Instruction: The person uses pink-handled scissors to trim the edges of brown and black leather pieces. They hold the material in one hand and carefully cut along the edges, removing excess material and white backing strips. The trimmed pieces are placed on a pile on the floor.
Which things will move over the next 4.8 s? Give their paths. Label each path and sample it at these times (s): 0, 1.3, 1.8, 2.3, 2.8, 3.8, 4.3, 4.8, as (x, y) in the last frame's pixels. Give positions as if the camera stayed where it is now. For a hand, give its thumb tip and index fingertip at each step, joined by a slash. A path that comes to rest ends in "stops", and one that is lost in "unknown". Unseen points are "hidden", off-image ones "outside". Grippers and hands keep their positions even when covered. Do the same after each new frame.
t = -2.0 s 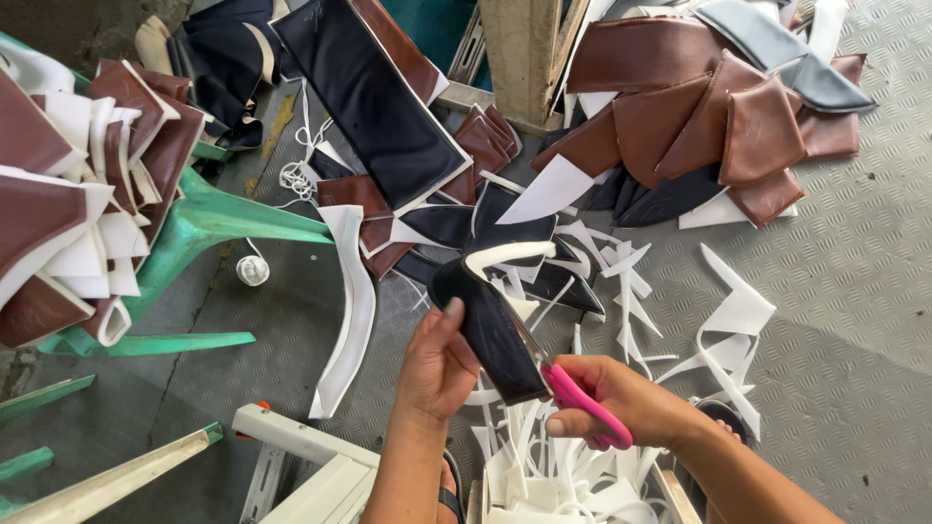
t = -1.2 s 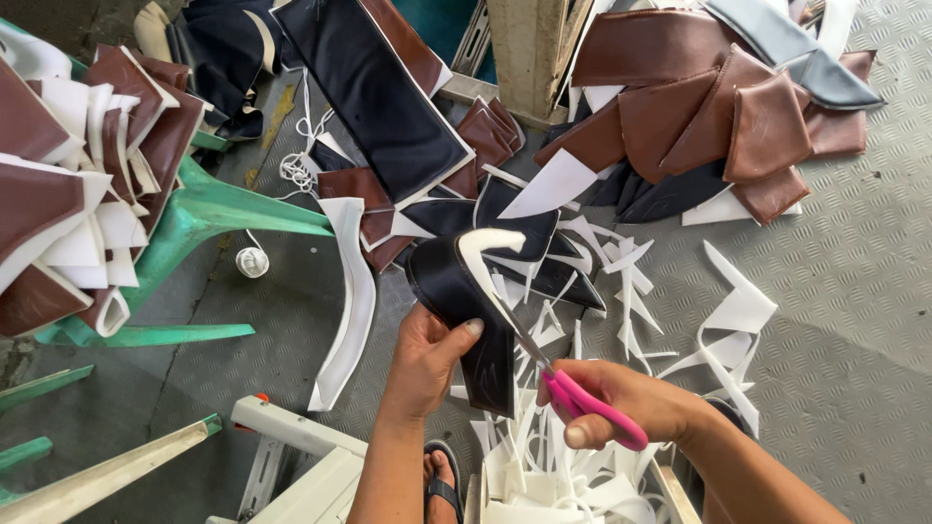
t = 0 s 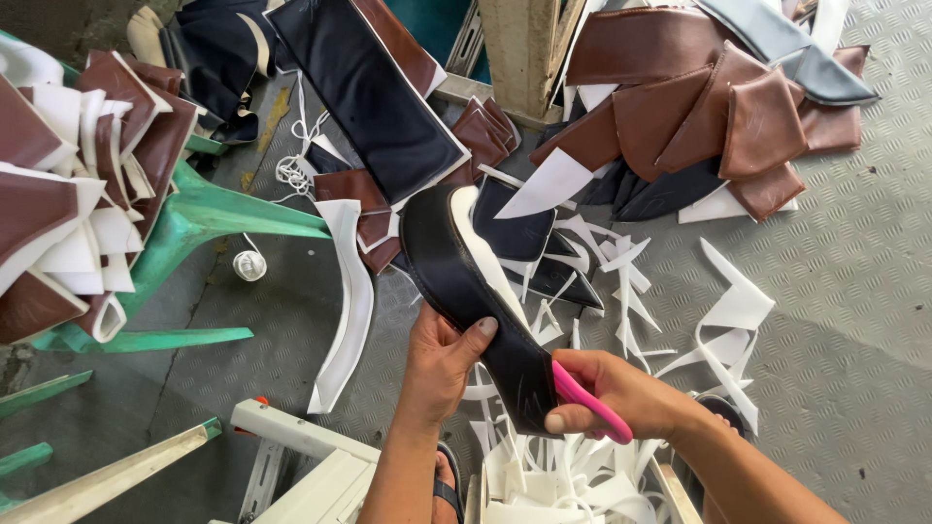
curved black leather strip: (469, 291) (479, 306) (493, 310) (479, 296) (499, 319) (482, 310) (492, 332) (483, 308)
left hand: (489, 322)/(476, 282) (493, 321)/(482, 297) (503, 328)/(499, 300) (491, 316)/(483, 286) (513, 328)/(506, 301) (498, 318)/(496, 299) (486, 313)/(489, 289) (494, 317)/(493, 295)

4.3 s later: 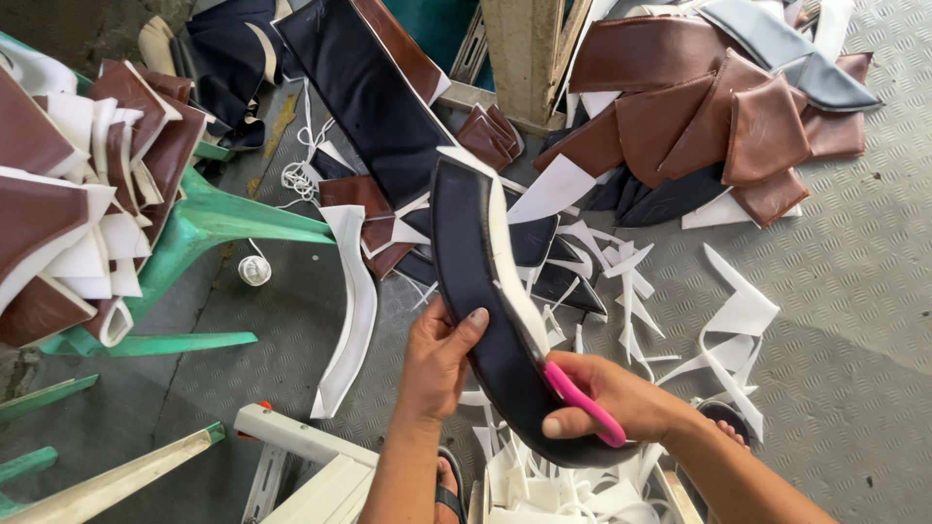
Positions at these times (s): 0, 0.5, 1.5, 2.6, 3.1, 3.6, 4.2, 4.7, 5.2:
pink-handled scissors: (559, 378) (561, 374) (557, 374) (554, 375) (556, 370) (557, 381) (557, 381) (556, 380) (614, 334)
curved black leather strip: (492, 335) (483, 311) (496, 333) (510, 364) (516, 365) (478, 333) (477, 344) (481, 365) (546, 427)
left hand: (485, 315)/(489, 291) (494, 319)/(492, 298) (489, 315)/(486, 296) (487, 310)/(488, 299) (495, 316)/(497, 308) (485, 335)/(491, 318) (475, 330)/(489, 319) (494, 339)/(505, 334) (555, 415)/(556, 408)
right hand: (548, 428)/(527, 390) (540, 419)/(530, 390) (535, 420)/(541, 397) (528, 416)/(520, 389) (531, 410)/(522, 381) (554, 426)/(541, 402) (547, 429)/(551, 407) (544, 423)/(550, 404) (582, 372)/(591, 349)

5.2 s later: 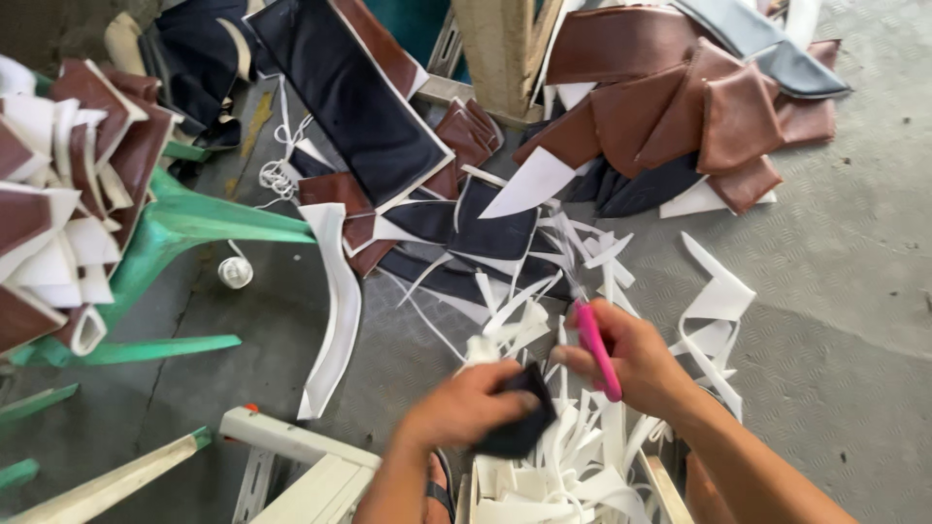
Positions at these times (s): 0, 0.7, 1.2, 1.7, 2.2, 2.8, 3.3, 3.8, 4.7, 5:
pink-handled scissors: (585, 320) (814, 392) (777, 396) (749, 400) (555, 446) (495, 408) (498, 406) (500, 396) (506, 390) (512, 417)
curved black leather strip: (517, 415) (734, 91) (669, 56) stops
long wavy black leather piece with white backing: (437, 277) (437, 277) (437, 277) (374, 281) (229, 389) (134, 437) (107, 415) (179, 400) (241, 378) (156, 435)
left hand: (531, 404)/(533, 397) (630, 116)/(629, 125) (453, 315)/(432, 328) (425, 307)/(430, 310) (417, 319)/(417, 299) (409, 314)/(403, 297) (412, 316)/(403, 302) (437, 325)/(426, 300) (454, 332)/(454, 311) (385, 312)/(390, 282)
right hand: (555, 360)/(565, 337) (751, 406)/(757, 361) unknown

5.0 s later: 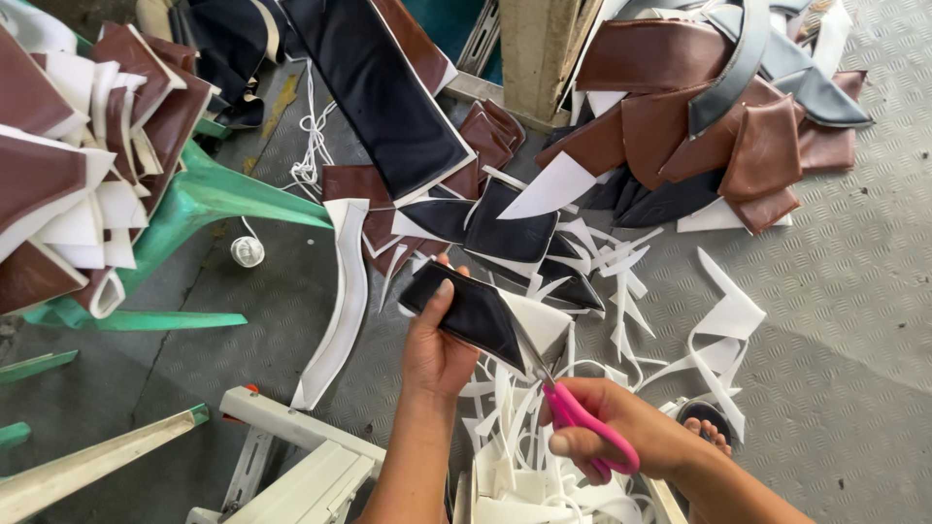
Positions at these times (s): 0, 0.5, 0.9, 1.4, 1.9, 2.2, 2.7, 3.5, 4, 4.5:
pink-handled scissors: (558, 397) (561, 387) (557, 388) (561, 402) (557, 403) (556, 400) (560, 396) (566, 393) (576, 395) (582, 403)
long wavy black leather piece with white backing: (463, 309) (468, 304) (467, 306) (450, 314) (439, 310) (443, 312) (453, 310) (473, 305) (484, 307) (499, 322)
left hand: (444, 288)/(446, 261) (463, 294)/(448, 257) (465, 294)/(453, 264) (450, 304)/(443, 271) (447, 308)/(437, 271) (456, 310)/(447, 277) (474, 317)/(460, 280) (485, 313)/(482, 286) (502, 321)/(502, 302) (507, 326)/(510, 301)
right hand: (553, 440)/(549, 428) (556, 438)/(537, 409) (553, 436)/(534, 411) (572, 446)/(549, 431) (585, 458)/(542, 434) (580, 460)/(541, 429) (566, 445)/(553, 422) (565, 439)/(545, 410) (566, 431)/(540, 403) (561, 431)/(541, 412)

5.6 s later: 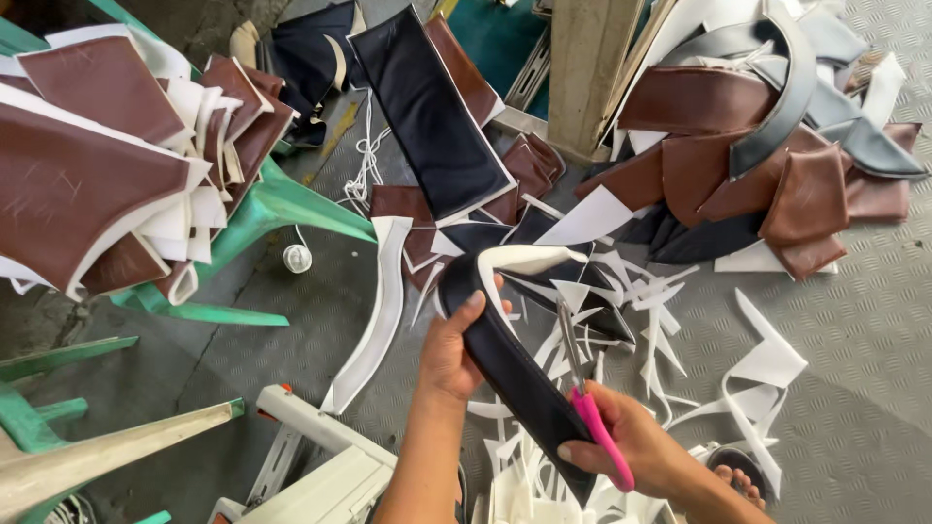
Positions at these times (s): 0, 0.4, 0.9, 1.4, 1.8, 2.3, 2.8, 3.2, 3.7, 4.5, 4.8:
pink-handled scissors: (585, 405) (595, 432) (583, 414) (588, 409) (590, 405) (596, 400) (601, 392) (604, 390) (604, 408) (594, 394) (597, 389)
long wavy black leather piece with white backing: (498, 349) (471, 315) (499, 335) (506, 330) (520, 345) (535, 347) (544, 352) (552, 359) (534, 366) (526, 335) (535, 331)
left hand: (479, 297)/(488, 279) (460, 282)/(451, 257) (488, 292)/(478, 267) (501, 301)/(497, 281) (505, 304)/(502, 283) (530, 318)/(529, 300) (544, 323)/(542, 307) (557, 329)/(551, 311) (477, 293)/(509, 286) (521, 310)/(519, 289) (532, 314)/(530, 293)
right hand: (564, 450)/(564, 417) (587, 451)/(548, 451) (563, 442)/(542, 425) (571, 438)/(538, 413) (570, 438)/(542, 415) (575, 426)/(545, 405) (581, 414)/(546, 394) (576, 407)/(554, 387) (581, 451)/(562, 423) (567, 420)/(547, 396) (567, 412)/(551, 388)

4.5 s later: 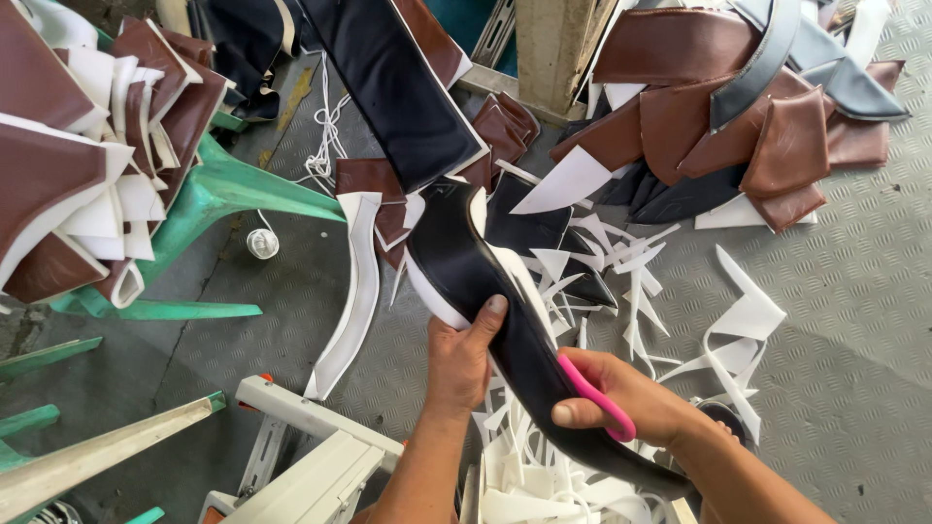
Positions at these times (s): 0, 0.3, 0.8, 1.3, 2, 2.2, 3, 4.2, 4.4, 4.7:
pink-handled scissors: (582, 384) (586, 378) (591, 373) (591, 399) (586, 389) (584, 388) (592, 377) (598, 369) (596, 370) (584, 372)
long wavy black leather piece with white backing: (510, 327) (519, 322) (522, 307) (497, 345) (479, 284) (476, 284) (502, 295) (522, 287) (525, 291) (515, 303)
left hand: (503, 302)/(501, 278) (515, 305)/(512, 282) (530, 316)/(530, 293) (450, 285)/(469, 267) (484, 297)/(481, 274) (483, 296)/(481, 272) (520, 311)/(517, 287) (545, 325)/(547, 303) (546, 329)/(552, 309) (479, 297)/(491, 270)
right hand: (556, 415)/(535, 387) (555, 406)/(539, 379) (560, 398)/(542, 370) (571, 450)/(557, 420) (564, 425)/(543, 397) (557, 424)/(545, 398) (570, 409)/(533, 366) (572, 397)/(539, 352) (568, 392)/(541, 355) (561, 417)/(542, 385)

